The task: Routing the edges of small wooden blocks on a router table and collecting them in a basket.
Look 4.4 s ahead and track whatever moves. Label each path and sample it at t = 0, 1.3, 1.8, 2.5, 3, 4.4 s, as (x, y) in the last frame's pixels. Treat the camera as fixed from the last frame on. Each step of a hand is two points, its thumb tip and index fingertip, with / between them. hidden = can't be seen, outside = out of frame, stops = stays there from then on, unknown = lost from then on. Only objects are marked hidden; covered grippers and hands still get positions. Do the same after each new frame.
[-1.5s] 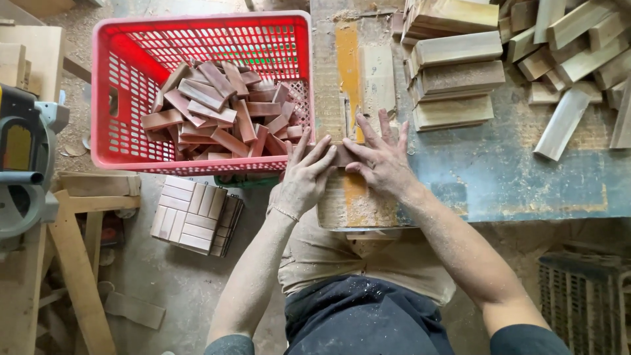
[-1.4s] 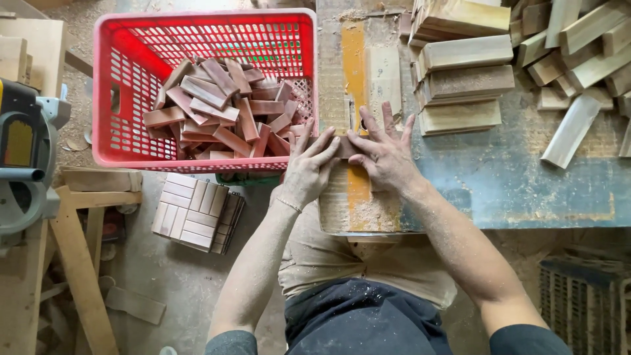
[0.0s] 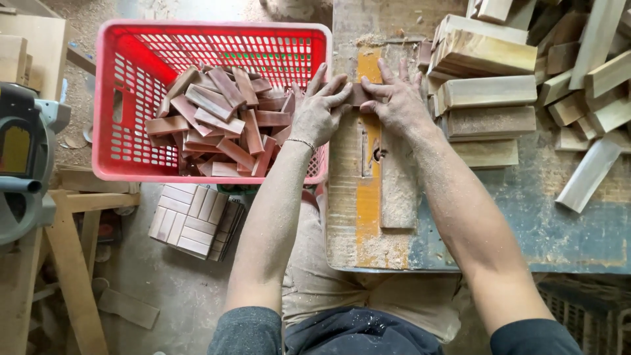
brown wooden block: (359, 95) (247, 103) (199, 96) stops
grey-brown wooden block: (491, 121) (491, 121) (491, 121) (400, 200) (351, 205) (363, 133)
left hand: (349, 107)/(354, 86) (206, 108)/(243, 103) (427, 142)/(411, 109) (372, 218)/(362, 200) (325, 190)/(309, 197) (357, 146)/(354, 120)
right hand: (359, 106)/(360, 80) (386, 144)/(383, 108) (536, 132)/(562, 103) (421, 217)/(444, 189) (356, 220)/(370, 181) (364, 148)/(370, 121)

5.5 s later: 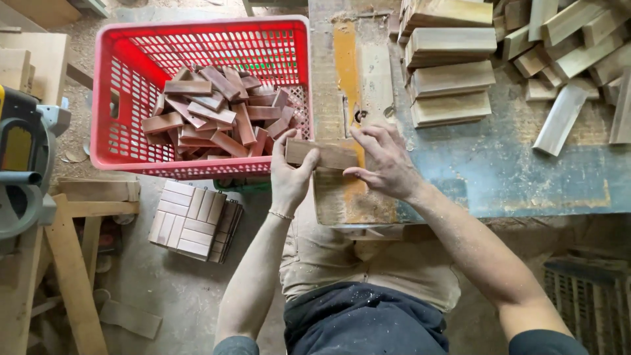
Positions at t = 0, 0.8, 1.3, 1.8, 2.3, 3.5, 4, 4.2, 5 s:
grey-brown wooden block: (321, 155) (339, 134) (339, 118) (337, 84) (336, 66) (187, 115) stops
pale wooden block: (453, 107) (453, 107) (453, 107) (453, 107) (453, 107) (453, 107) (453, 120) (392, 145) (342, 160)
left hand: (315, 151)/(292, 128) (330, 141)/(328, 122) (327, 123)/(326, 103) (326, 90)/(325, 69) (313, 44)/(314, 49) (419, 131)/(406, 99) (432, 144)/(422, 116) (374, 162)/(361, 140) (343, 173)/(339, 150)
right hand: (344, 174)/(351, 128) (338, 144)/(339, 119) (339, 127)/(337, 101) (337, 87)/(335, 66) (356, 57)/(345, 32) (487, 114)/(505, 89) (468, 139)/(497, 113) (414, 164)/(440, 129) (344, 172)/(347, 144)

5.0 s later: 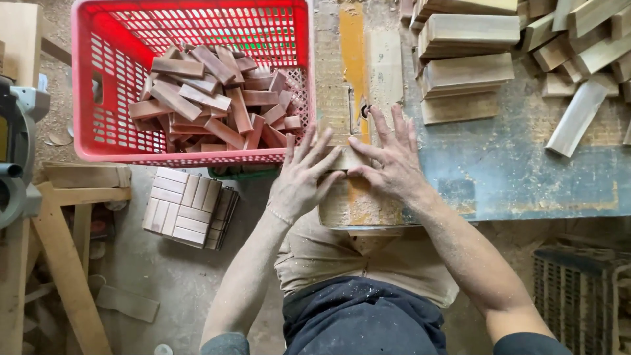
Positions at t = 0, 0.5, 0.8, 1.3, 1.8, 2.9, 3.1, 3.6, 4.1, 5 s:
pale wooden block: (345, 158) (348, 117) (347, 111) (349, 85) (349, 36) (347, 142) (346, 125) (348, 108) (348, 91) (347, 49)
left hand: (345, 172)/(343, 148) (343, 128)/(341, 106) (339, 119)/(343, 97) (339, 91)/(342, 69) (344, 44)/(341, 24) (335, 156)/(338, 138) (334, 138)/(336, 120) (335, 120)/(337, 102) (333, 97)/(338, 80) (332, 37)/(339, 35)
right hand: (347, 170)/(350, 140) (347, 127)/(349, 99) (351, 121)/(348, 92) (348, 91)/(347, 62) (345, 45)/(351, 13) (352, 157)/(357, 131) (349, 136)/(354, 111) (355, 118)/(354, 93) (360, 95)/(354, 74) (358, 38)/(349, 11)

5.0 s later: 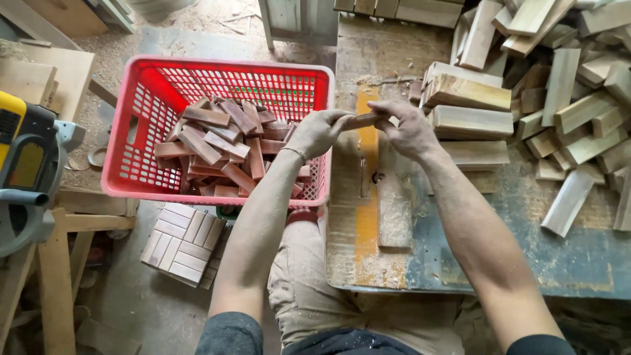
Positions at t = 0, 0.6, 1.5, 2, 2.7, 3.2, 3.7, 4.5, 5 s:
pale wooden block: (361, 120) (350, 183) (225, 129) stops
tan wooden block: (471, 182) (471, 182) (464, 186) (430, 200) (361, 225) (354, 229) (360, 209) (362, 167) (363, 129)
left hand: (352, 117)/(357, 115) (336, 219)/(342, 204) (456, 217)/(432, 173) (414, 220)/(400, 193) (337, 237)/(330, 219) (351, 243)/(348, 225) (355, 220)/(358, 204) (356, 179)/(359, 165) (358, 136)/(361, 124)
right hand: (375, 121)/(369, 101) (389, 184)/(391, 171) (487, 202)/(510, 175) (451, 217)/(475, 195) (363, 237)/(371, 208) (353, 245)/(359, 218) (361, 220)/(364, 196) (365, 179)/(365, 156) (361, 137)/(366, 115)

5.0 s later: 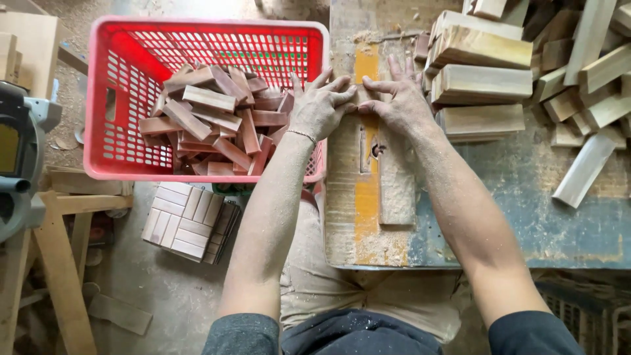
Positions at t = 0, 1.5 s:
tan wooden block: (360, 97) (345, 194)
left hand: (354, 105)/(358, 90) (333, 190)/(325, 164)
right hand: (358, 106)/(363, 79) (356, 212)/(354, 180)

